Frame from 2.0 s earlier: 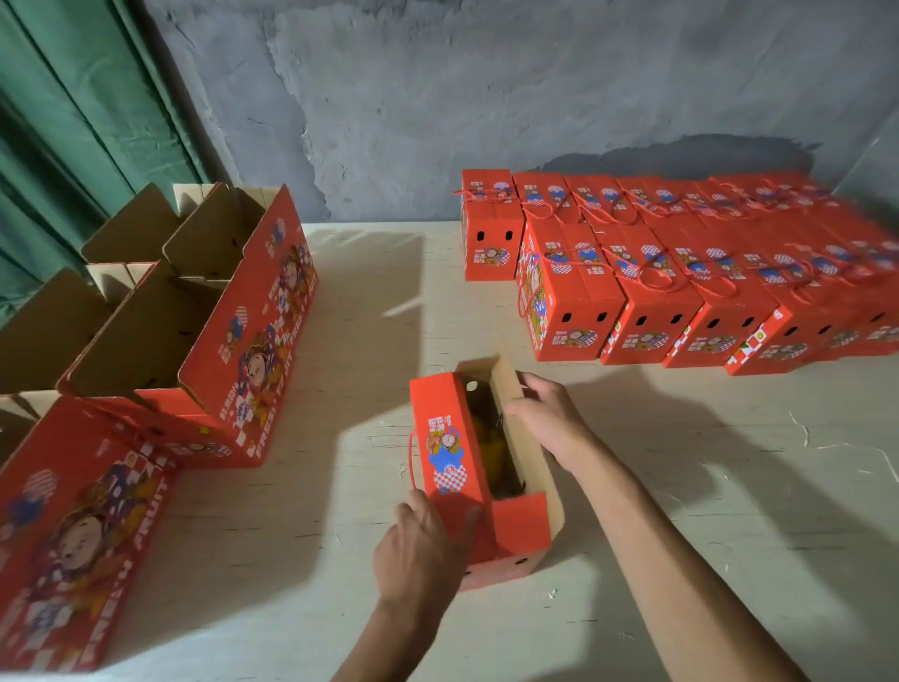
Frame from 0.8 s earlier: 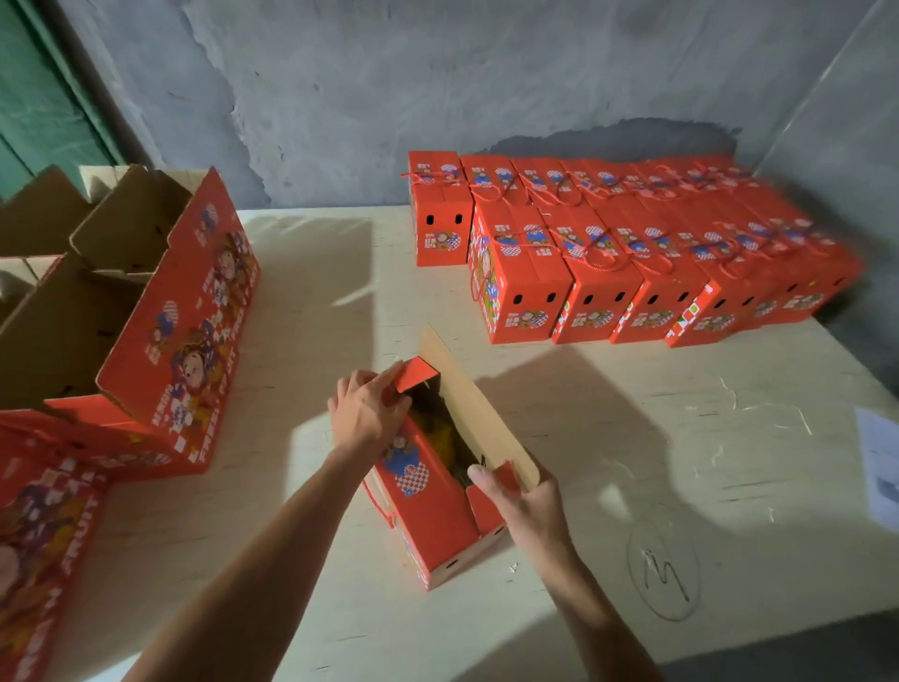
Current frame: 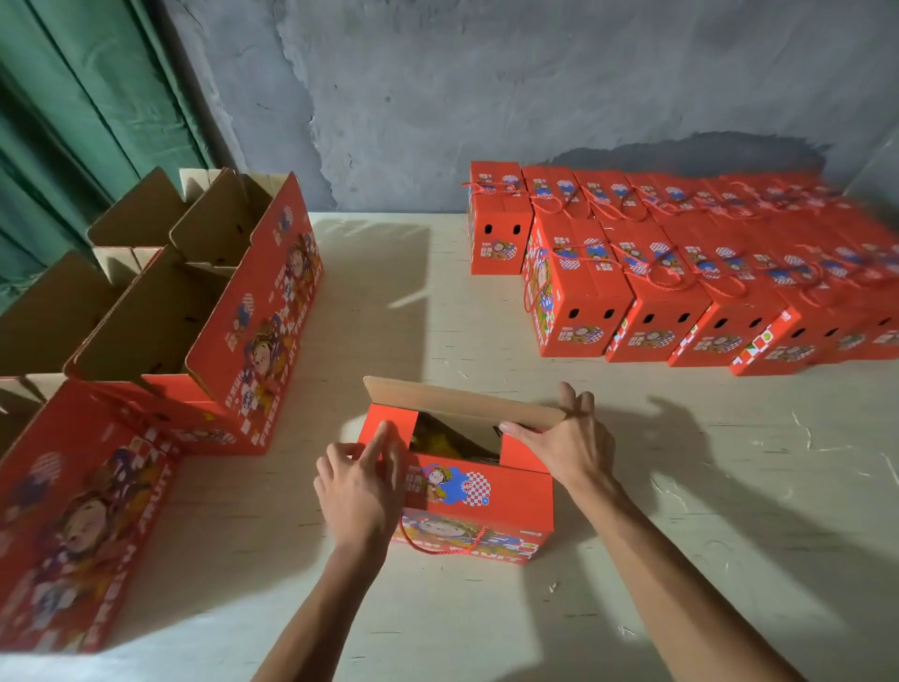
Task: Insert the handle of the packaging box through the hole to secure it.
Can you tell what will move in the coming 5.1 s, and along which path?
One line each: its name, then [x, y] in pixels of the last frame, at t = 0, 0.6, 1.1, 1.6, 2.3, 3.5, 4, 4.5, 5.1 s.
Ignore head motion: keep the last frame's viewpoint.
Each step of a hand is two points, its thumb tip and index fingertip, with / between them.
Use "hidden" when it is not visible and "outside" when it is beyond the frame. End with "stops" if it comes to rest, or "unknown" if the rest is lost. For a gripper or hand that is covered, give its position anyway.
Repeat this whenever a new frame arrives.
left hand: [395, 445]/[387, 428] [404, 448]/[393, 445] [394, 437]/[349, 399] [425, 449]/[382, 423] [428, 476]/[389, 416] [473, 462]/[444, 417] [471, 463]/[441, 421] [462, 465]/[454, 409] [426, 461]/[446, 430]
right hand: [503, 427]/[559, 392] [531, 412]/[560, 392] [541, 420]/[557, 409] [513, 455]/[536, 423] [516, 477]/[527, 409] [514, 456]/[511, 411] [515, 456]/[511, 413] stops

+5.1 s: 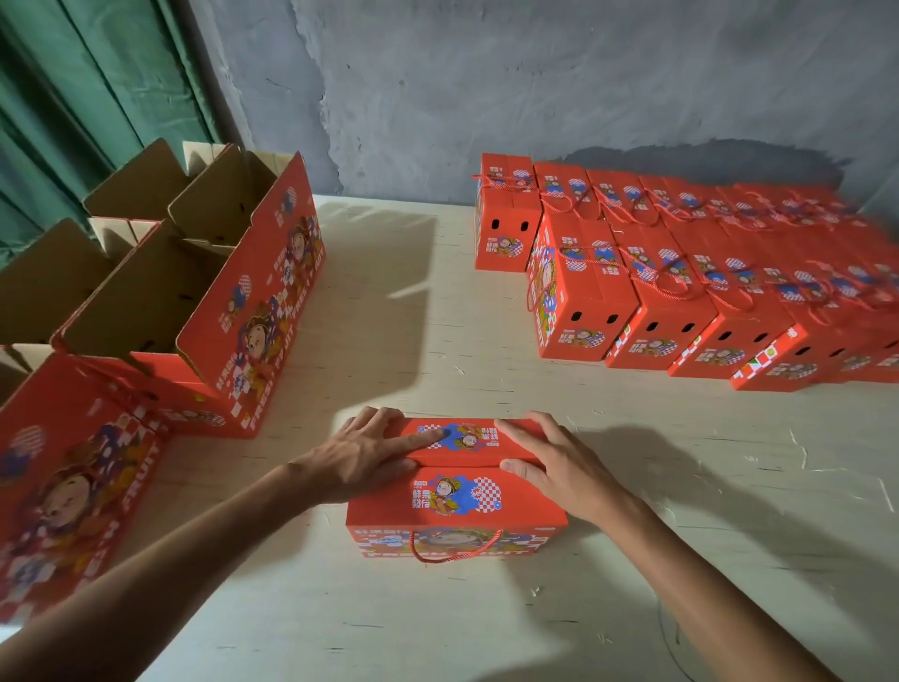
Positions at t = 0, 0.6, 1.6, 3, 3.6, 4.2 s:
left hand: [415, 459]/[438, 428] [386, 469]/[403, 417] [396, 465]/[390, 460] [361, 466]/[376, 440] [379, 460]/[373, 455] [366, 480]/[377, 456]
right hand: [507, 463]/[499, 418] [516, 468]/[509, 420] [534, 457]/[550, 444] [561, 474]/[549, 450] [565, 474]/[554, 451] [543, 469]/[548, 464]

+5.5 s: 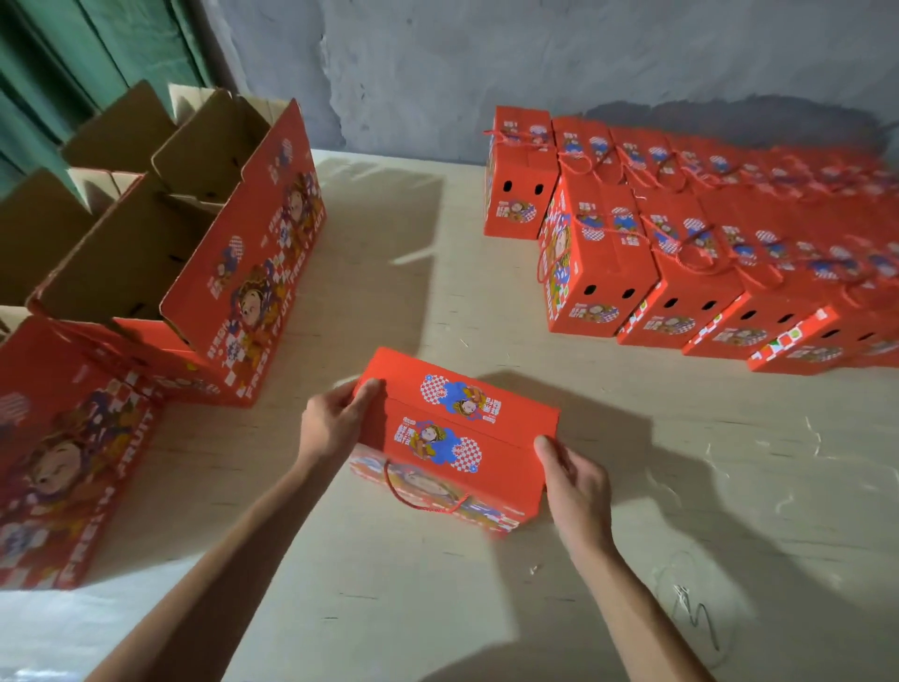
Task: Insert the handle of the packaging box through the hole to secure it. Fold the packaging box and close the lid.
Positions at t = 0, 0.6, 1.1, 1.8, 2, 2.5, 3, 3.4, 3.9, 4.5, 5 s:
red cardboard fruit gift box: [449, 442] [436, 442] [422, 453] [417, 468] [417, 470] [449, 404] [522, 257] [537, 236] [531, 237] [525, 244] [525, 244]
red cardboard fruit gift box: [162, 293] [162, 293] [162, 293] [162, 293] [162, 293] [162, 293] [162, 293] [162, 293] [162, 293] [184, 304] [189, 306]
left hand: [376, 380]/[378, 396] [380, 441]/[393, 470] [387, 391]/[383, 425] [405, 376]/[430, 374] [415, 358]/[435, 359] [452, 247]/[470, 258] [506, 216]/[476, 194] [506, 226]/[510, 219] [494, 225]/[494, 220] [264, 233]/[270, 220] [199, 270]/[205, 283]
right hand: [542, 439]/[541, 471] [509, 423]/[517, 442] [460, 492]/[462, 518] [421, 397]/[394, 424] [428, 370]/[414, 402] [466, 246]/[444, 270] [537, 129]/[522, 152] [558, 125]/[544, 140] [546, 150]/[547, 172] [282, 208]/[289, 210] [217, 269]/[221, 268]

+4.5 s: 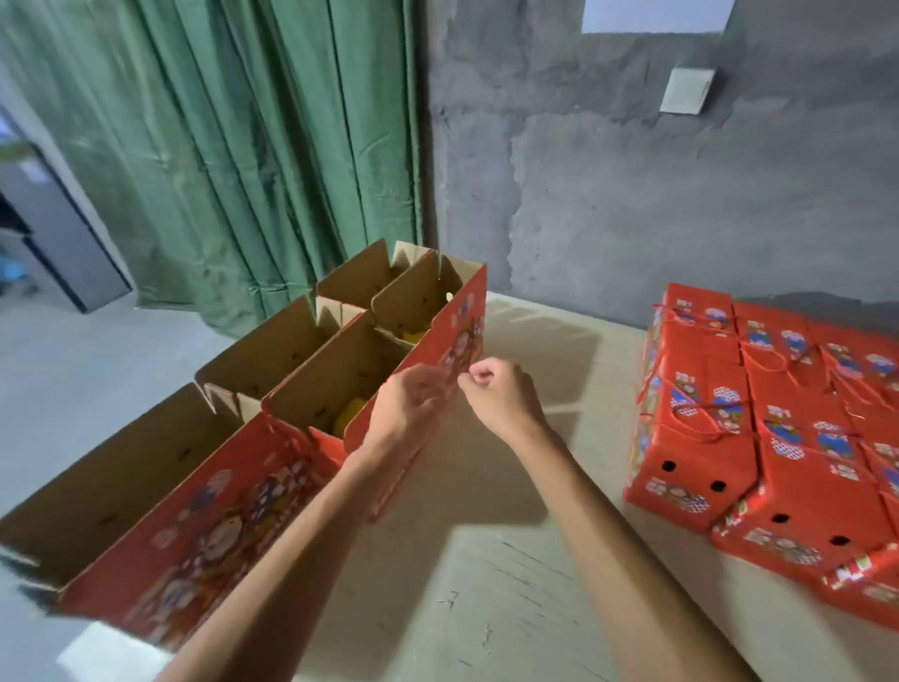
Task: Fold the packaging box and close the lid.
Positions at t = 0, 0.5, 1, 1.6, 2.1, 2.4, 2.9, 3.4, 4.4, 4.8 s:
red cardboard fruit gift box: [351, 415] [355, 415] [366, 427] [416, 489] [500, 540] [560, 576] [560, 580] [557, 578] [566, 612] [565, 611]
left hand: [441, 391]/[449, 381] [379, 407]/[380, 417] [374, 459]/[379, 471] [431, 560]/[435, 594] [482, 603]/[500, 617] [504, 627]/[534, 641] [433, 497]/[454, 490] [488, 565]/[504, 524] [471, 602]/[505, 624] [502, 572]/[495, 582]
right hand: [463, 375]/[466, 374] [394, 411]/[396, 408] [449, 418]/[457, 409] [507, 458]/[521, 452] [617, 523]/[625, 528] [708, 637]/[711, 609] [691, 619]/[702, 663] [671, 642]/[660, 629] outside [711, 664]/[729, 677]

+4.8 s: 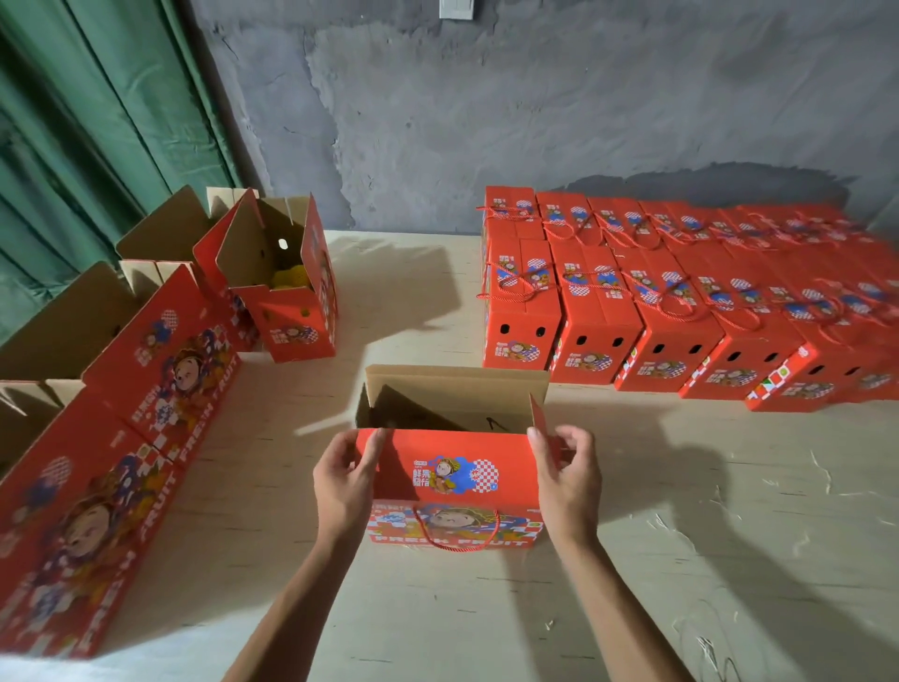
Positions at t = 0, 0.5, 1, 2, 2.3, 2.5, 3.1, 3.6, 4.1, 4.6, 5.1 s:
left hand: [380, 432]/[377, 443] [401, 459]/[390, 443] [390, 460]/[386, 453] [398, 445]/[363, 400] [396, 441]/[406, 435] [397, 441]/[405, 436] [405, 443]/[392, 427] [425, 451]/[422, 407] [425, 441]/[436, 415] [437, 447]/[441, 433] [418, 443]/[437, 425]
right hand: [536, 431]/[550, 437] [537, 449]/[535, 448] [534, 450]/[531, 456] [530, 446]/[529, 429] [527, 443]/[529, 436] [519, 425]/[543, 405] [516, 435]/[522, 426] [508, 457]/[516, 421] [508, 448]/[514, 424] [495, 450]/[511, 429] [509, 450]/[510, 439]

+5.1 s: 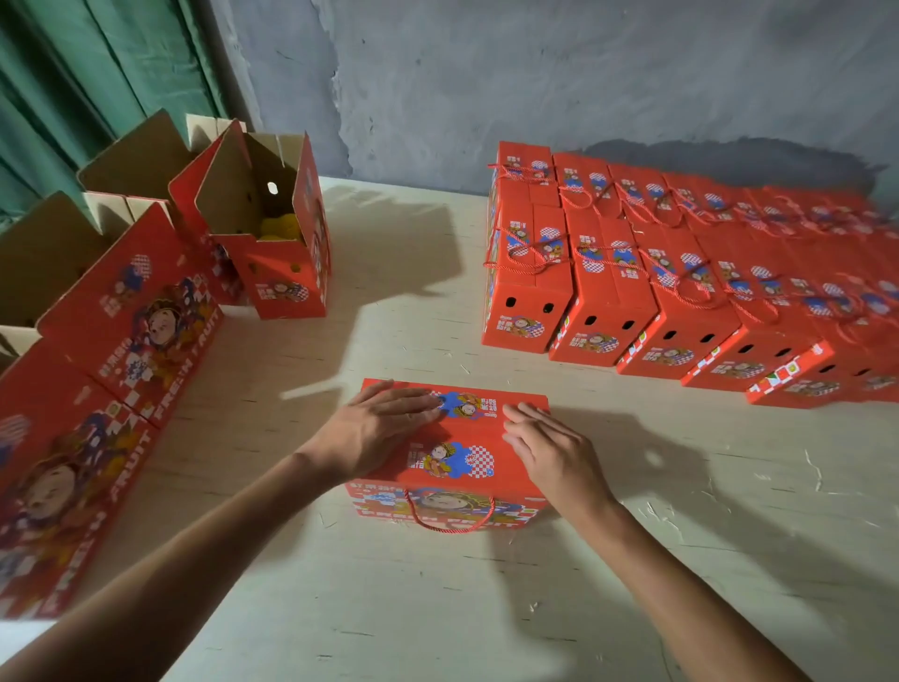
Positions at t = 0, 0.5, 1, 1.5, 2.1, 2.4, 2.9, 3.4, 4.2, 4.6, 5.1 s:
left hand: [416, 424]/[437, 405] [388, 421]/[397, 401] [363, 429]/[393, 403] [381, 421]/[381, 415] [399, 422]/[388, 430] [368, 425]/[395, 406] [365, 423]/[377, 414] [366, 439]/[375, 427] [377, 455]/[386, 435] [380, 469]/[386, 428] [399, 478]/[377, 470]
right hand: [511, 436]/[512, 424] [536, 432]/[536, 421] [537, 435]/[539, 430] [511, 427]/[533, 427] [476, 432]/[505, 432] [554, 442]/[523, 419] [554, 433]/[551, 435] [562, 451]/[557, 456] [527, 446]/[530, 443] [502, 407]/[516, 394] [504, 401]/[520, 400]

